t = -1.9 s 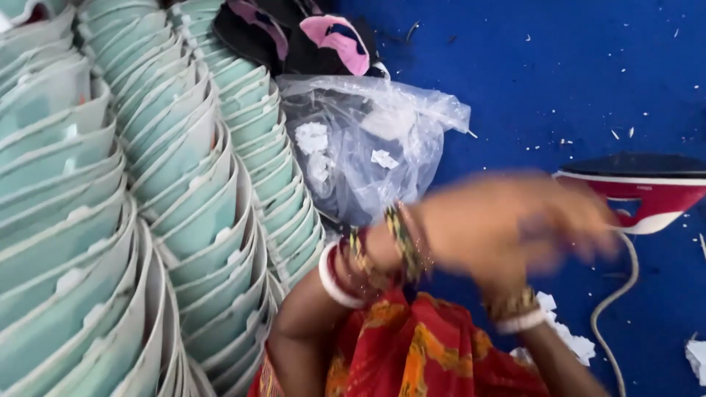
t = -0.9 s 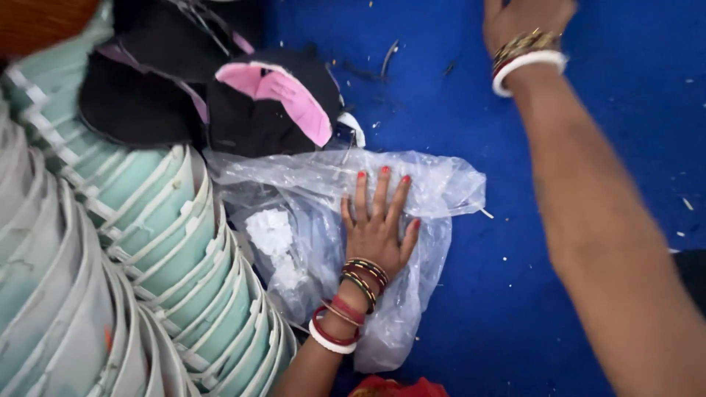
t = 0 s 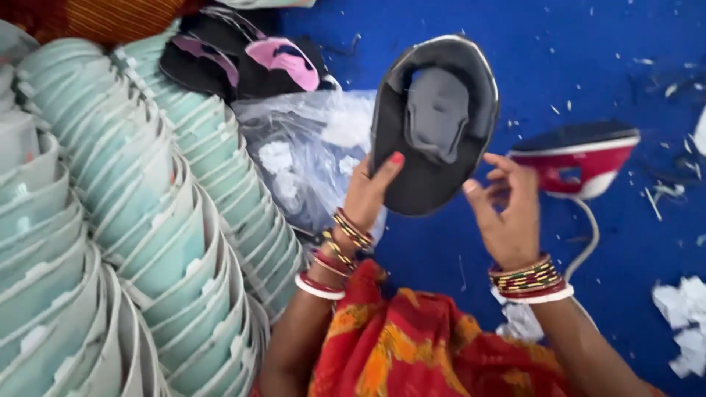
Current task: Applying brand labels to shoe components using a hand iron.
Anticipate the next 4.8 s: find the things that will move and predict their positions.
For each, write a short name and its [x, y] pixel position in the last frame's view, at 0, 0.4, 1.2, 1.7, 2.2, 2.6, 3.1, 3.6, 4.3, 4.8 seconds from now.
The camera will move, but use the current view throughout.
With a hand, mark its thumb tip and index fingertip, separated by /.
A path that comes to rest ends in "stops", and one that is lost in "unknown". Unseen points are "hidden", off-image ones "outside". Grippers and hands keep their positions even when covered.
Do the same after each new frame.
red and white electric iron: [576, 161] [576, 161] [576, 161] [576, 161] [576, 161] [576, 161] [584, 196] [517, 227] [509, 220] [518, 236]
black shoe upper with grey tongue: [435, 125] [445, 271] [463, 268] [461, 269] [456, 268] [452, 271] [454, 269] [452, 273] [449, 266] [451, 275]
small white label: hidden hidden hidden [561, 314] [486, 247] [482, 234] [484, 238] [480, 239] hidden hidden
left hand: [394, 158]/[400, 149] [444, 256]/[447, 259] [481, 290]/[477, 260] [480, 287]/[478, 255] [480, 288]/[477, 248] [479, 290]/[477, 236] [479, 289]/[474, 234] [478, 290]/[471, 234] [476, 277]/[463, 253] [473, 273]/[463, 260]
right hand: [470, 183]/[486, 154] [466, 251]/[458, 230] [537, 308]/[545, 298] [562, 312]/[560, 301] [494, 246]/[494, 239] [485, 232]/[489, 227] [584, 213]/[614, 202] [483, 225]/[519, 218] [469, 224]/[499, 215] [475, 238]/[506, 228]

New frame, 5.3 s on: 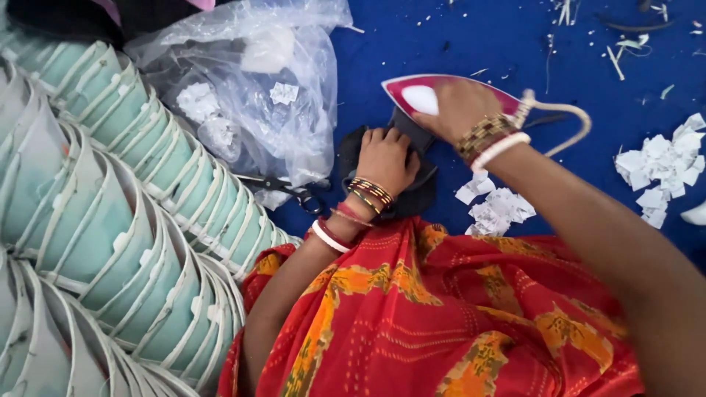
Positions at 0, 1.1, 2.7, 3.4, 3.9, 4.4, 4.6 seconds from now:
red and white electric iron: [452, 104] outside [555, 32] stops
left hand: [416, 155]/[405, 146] [424, 160]/[407, 138] [428, 197]/[433, 195] [419, 191]/[427, 187] stops
right hand: [412, 113]/[440, 92] outside [589, 185]/[595, 171] [431, 220]/[434, 184] [431, 212]/[435, 181] [435, 204]/[437, 180] [435, 204]/[438, 179]

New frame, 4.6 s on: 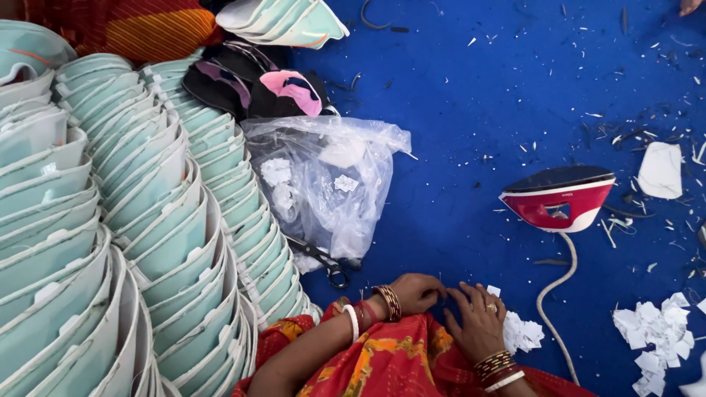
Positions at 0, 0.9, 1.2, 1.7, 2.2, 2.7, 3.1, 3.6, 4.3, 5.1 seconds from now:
left hand: [437, 293]/[444, 291] [355, 201]/[358, 187] [342, 203]/[336, 186] [344, 204]/[342, 187] [346, 191]/[344, 179] [347, 196]/[347, 183] [345, 193]/[348, 187] [351, 193]/[351, 180] stops

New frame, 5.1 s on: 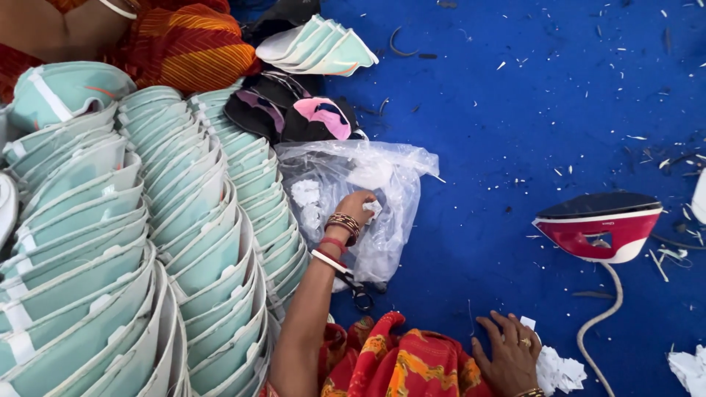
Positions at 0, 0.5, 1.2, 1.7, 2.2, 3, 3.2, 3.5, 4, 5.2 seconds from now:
black shoe upper with grey tongue: hidden hidden hidden hidden hidden outside outside [452, 174] [459, 210] [456, 280]
left hand: [373, 212]/[373, 199] [371, 211]/[371, 197] [373, 206]/[373, 197] [373, 210]/[375, 196] [369, 205]/[376, 201] [373, 206]/[373, 193] [371, 203]/[373, 191] [373, 204]/[376, 191] [399, 191]/[394, 174] [460, 301]/[470, 278]
right hand: [475, 342]/[483, 319] [456, 105]/[421, 113] [452, 286]/[466, 240] [465, 311]/[470, 253] [464, 311]/[469, 253] [463, 310]/[468, 253] [464, 290]/[476, 249] [449, 234]/[463, 192] [460, 273]/[461, 261] [510, 285]/[500, 266]

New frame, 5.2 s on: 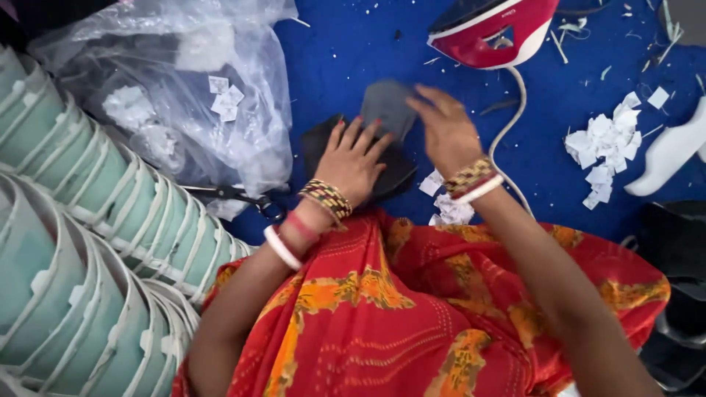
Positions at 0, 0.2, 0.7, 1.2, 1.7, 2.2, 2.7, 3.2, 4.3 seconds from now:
black shoe upper with grey tongue: [370, 143] [361, 140] [359, 143] [360, 151] [360, 150] [353, 152] [354, 155] [356, 153] [341, 151]
small white label: hidden hidden [468, 173] [438, 159] [379, 105] [383, 100] [379, 113] [373, 107] [379, 121]
left hand: [379, 168]/[382, 137] [374, 162]/[378, 130] [372, 166]/[372, 132] [372, 168]/[373, 130] [373, 172]/[371, 131] [371, 175]/[365, 124] [372, 176]/[367, 124] [378, 169]/[368, 110] [384, 180]/[370, 123]
right hand: [426, 128]/[410, 109] [440, 168]/[436, 154] [467, 177]/[455, 162] [442, 152]/[437, 143] [380, 100]/[382, 90] [378, 103]/[374, 95] [381, 109]/[371, 106] [372, 103]/[368, 88] outside

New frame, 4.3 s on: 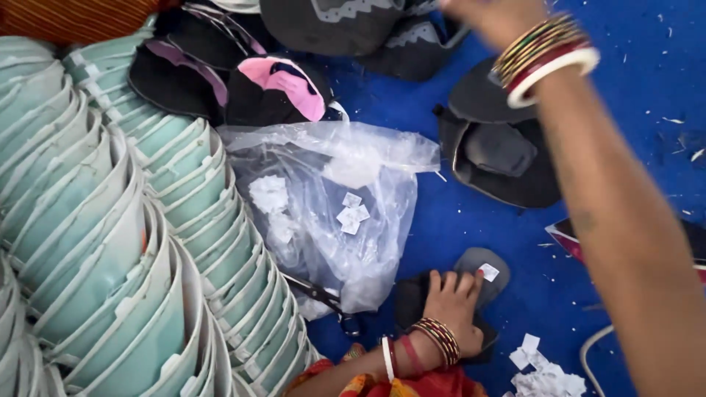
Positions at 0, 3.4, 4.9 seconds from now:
red and white electric iron: [574, 240] [574, 240] [694, 259]
black shoe upper with grey tongue: [458, 300] [491, 321] [505, 313]
small white label: [488, 271] [526, 291] [541, 281]
black shoe upper with grey trim: [331, 22] [491, 86] hidden
left hand: [477, 330]/[478, 269] [517, 357]/[511, 286] [527, 341]/[529, 278]
right hand: [407, 44]/[414, 14] [540, 137]/[537, 122] [698, 296]/outside

